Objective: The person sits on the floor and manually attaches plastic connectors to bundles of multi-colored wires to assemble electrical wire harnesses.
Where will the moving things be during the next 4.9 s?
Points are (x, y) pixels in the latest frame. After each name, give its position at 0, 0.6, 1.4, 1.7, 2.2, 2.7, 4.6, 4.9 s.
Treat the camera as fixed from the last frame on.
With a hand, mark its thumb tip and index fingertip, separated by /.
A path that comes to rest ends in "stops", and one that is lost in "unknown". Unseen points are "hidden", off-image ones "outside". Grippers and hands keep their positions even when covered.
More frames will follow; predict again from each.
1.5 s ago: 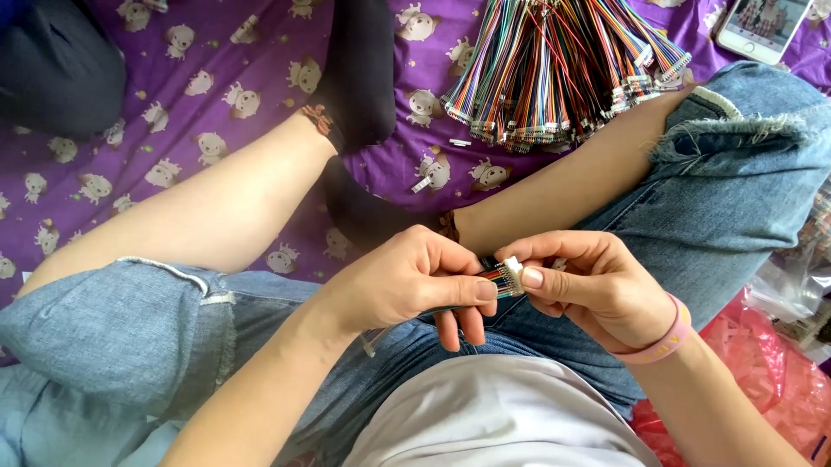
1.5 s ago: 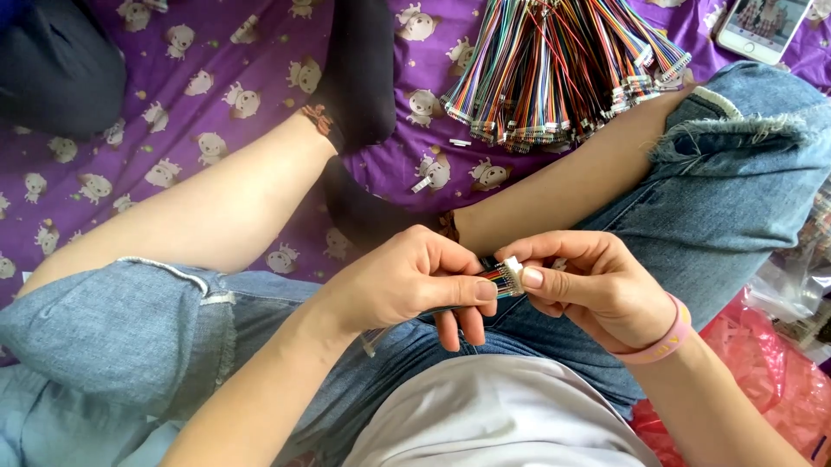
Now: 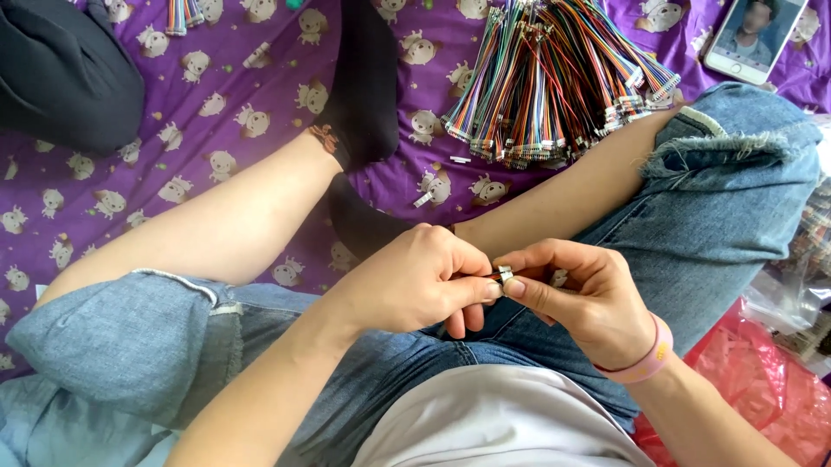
multi-colored wire harness: (492, 280) (480, 264) (480, 281) (497, 267) (492, 271) (499, 279) hidden (460, 267)
white plastic connector: (505, 275) (506, 258) (510, 271) (515, 257) (517, 259) (513, 269) hidden (466, 259)
white smartphone: (756, 32) (756, 32) (756, 32) (756, 32) (756, 32) (756, 32) outside (767, 143)
left hand: (486, 289)/(487, 321) (488, 268)/(486, 304) (480, 264)/(478, 288) (487, 260)/(481, 284) (488, 249)/(483, 274) (493, 265)/(487, 280) unknown
right hand: (510, 288)/(507, 272) (511, 267)/(506, 250) (516, 274)/(506, 258) (516, 267)/(509, 254) (524, 264)/(513, 252) (520, 270)/(515, 266) (817, 29)/(817, 49) (790, 200)/(763, 214)

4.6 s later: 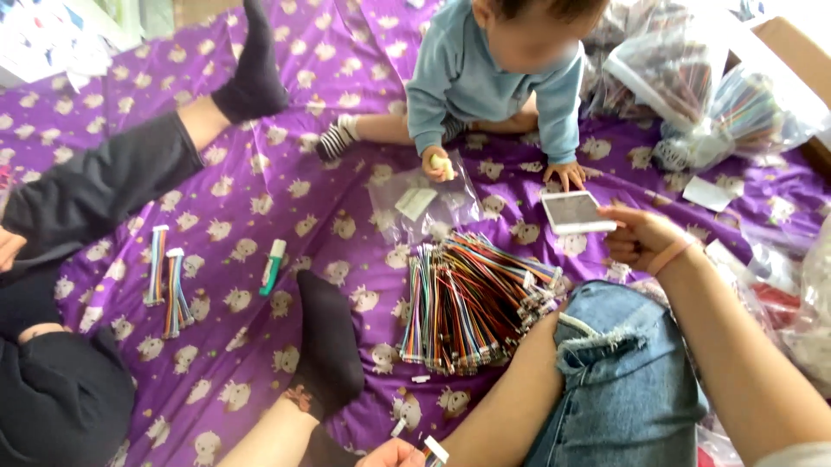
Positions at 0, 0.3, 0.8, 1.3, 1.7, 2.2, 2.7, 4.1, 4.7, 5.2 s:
multi-colored wire harness: hidden outside (433, 463) (396, 433) (394, 438) (396, 445) (397, 448) outside (443, 452) outside
white plastic connector: hidden outside (439, 442) (398, 384) (399, 385) (402, 391) (403, 394) (509, 462) (453, 428) (492, 450)
white smartphone: (578, 211) (612, 301) (621, 440) (594, 368) (598, 371) (604, 386) (608, 390) outside outside (680, 453)
right hand: (607, 218)/(615, 228) (660, 332)/(651, 347) (657, 464)/outside (627, 427)/(624, 393) (634, 401)/(628, 398) (637, 437)/(635, 408) (656, 391)/(639, 393) (579, 444)/(551, 434) (722, 414)/(712, 418) (712, 407)/(716, 419)

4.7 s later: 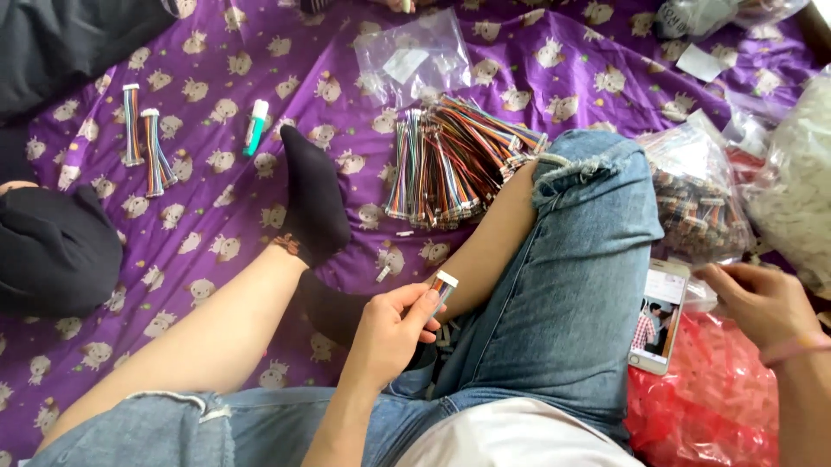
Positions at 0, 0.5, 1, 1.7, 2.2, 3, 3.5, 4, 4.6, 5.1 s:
multi-colored wire harness: (436, 300) (472, 314) (392, 339) outside outside (395, 353) (387, 390) (396, 358) (394, 346) (391, 352)
white plastic connector: (447, 279) (485, 296) (401, 320) outside (235, 460) (415, 326) (418, 323) (414, 319) (423, 308) (415, 318)
white smartphone: (657, 317) (661, 304) (689, 279) outside outside outside stops
left hand: (442, 297)/(454, 293) (465, 311)/(476, 310) (397, 343)/(420, 342) outside outside (374, 358)/(385, 352) (372, 372)/(377, 376) (366, 368)/(370, 371) (346, 368)/(352, 372) (353, 360)/(357, 363)
right hand: (708, 272)/(696, 278) (694, 273)/(694, 285) (729, 271)/(719, 274) (209, 428)/(222, 429) (211, 434)/(216, 432) (424, 317)/(411, 323) (425, 315)/(415, 323) (426, 310)/(416, 320) (429, 296)/(420, 310) (421, 309)/(412, 321)

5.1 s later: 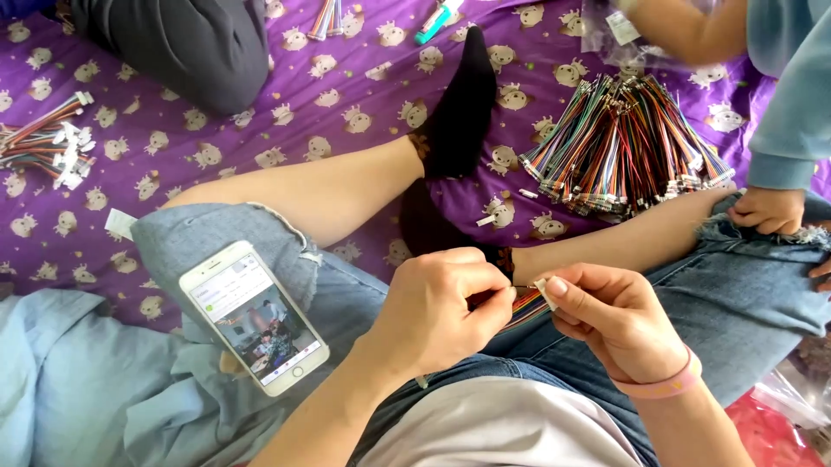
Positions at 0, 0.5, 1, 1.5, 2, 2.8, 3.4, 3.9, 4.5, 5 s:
multi-colored wire harness: (522, 309) (528, 301) (519, 310) (516, 310) (487, 321) (515, 309) (522, 291) (509, 288) (508, 289) (527, 284)
white plastic connector: (545, 292) (546, 286) (543, 291) (535, 289) (546, 286) (540, 288) (534, 280) (542, 275) (535, 273) (555, 272)
left hand: (503, 296)/(503, 301) (508, 296)/(498, 309) (502, 287)/(506, 307) (500, 297)/(496, 322) (502, 299)/(509, 300) (508, 299)/(510, 315) (514, 286)/(514, 305) (517, 300)/(515, 311) (518, 303)/(516, 313) (494, 284)/(499, 258)
right hand: (557, 287)/(540, 292) (557, 281)/(542, 289) (548, 281)/(537, 292) (540, 284)/(529, 292) (548, 279)/(536, 288) (544, 280)/(532, 293) (540, 270)/(529, 280) (547, 265)/(536, 271) (542, 267)/(532, 266) (582, 255)/(569, 256)

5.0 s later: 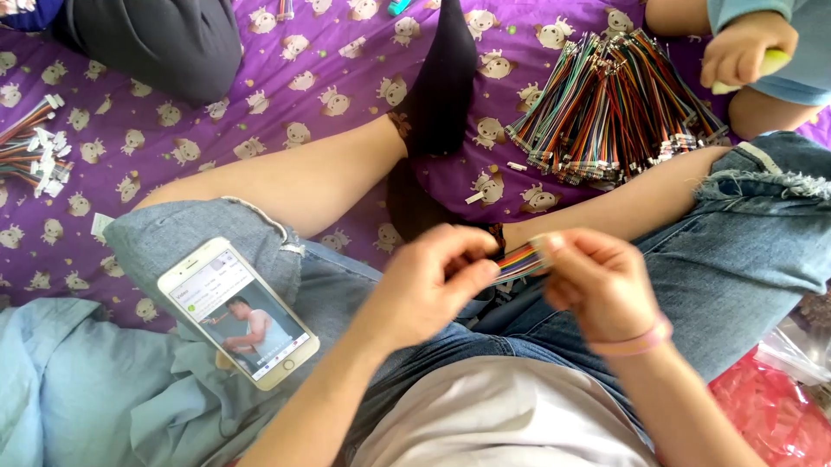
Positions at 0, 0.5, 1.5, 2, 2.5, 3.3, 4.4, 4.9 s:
multi-colored wire harness: (512, 266) (448, 174) (440, 157) stops
white plastic connector: (541, 252) (475, 127) (464, 115) stops
white smartphone: (238, 313) (238, 313) (238, 313) (238, 313) (238, 313) (244, 299) (255, 299) (254, 298)
left hand: (477, 269)/(482, 241) (245, 252)/(235, 220) (250, 311)/(189, 212) (284, 311)/(217, 208) (222, 326)/(185, 232) (181, 275)/(250, 232) (189, 327)/(243, 232) (221, 315)/(227, 216)
right hand: (570, 232)/(557, 234) (531, 133)/(516, 138) (542, 156)/(527, 153) stops

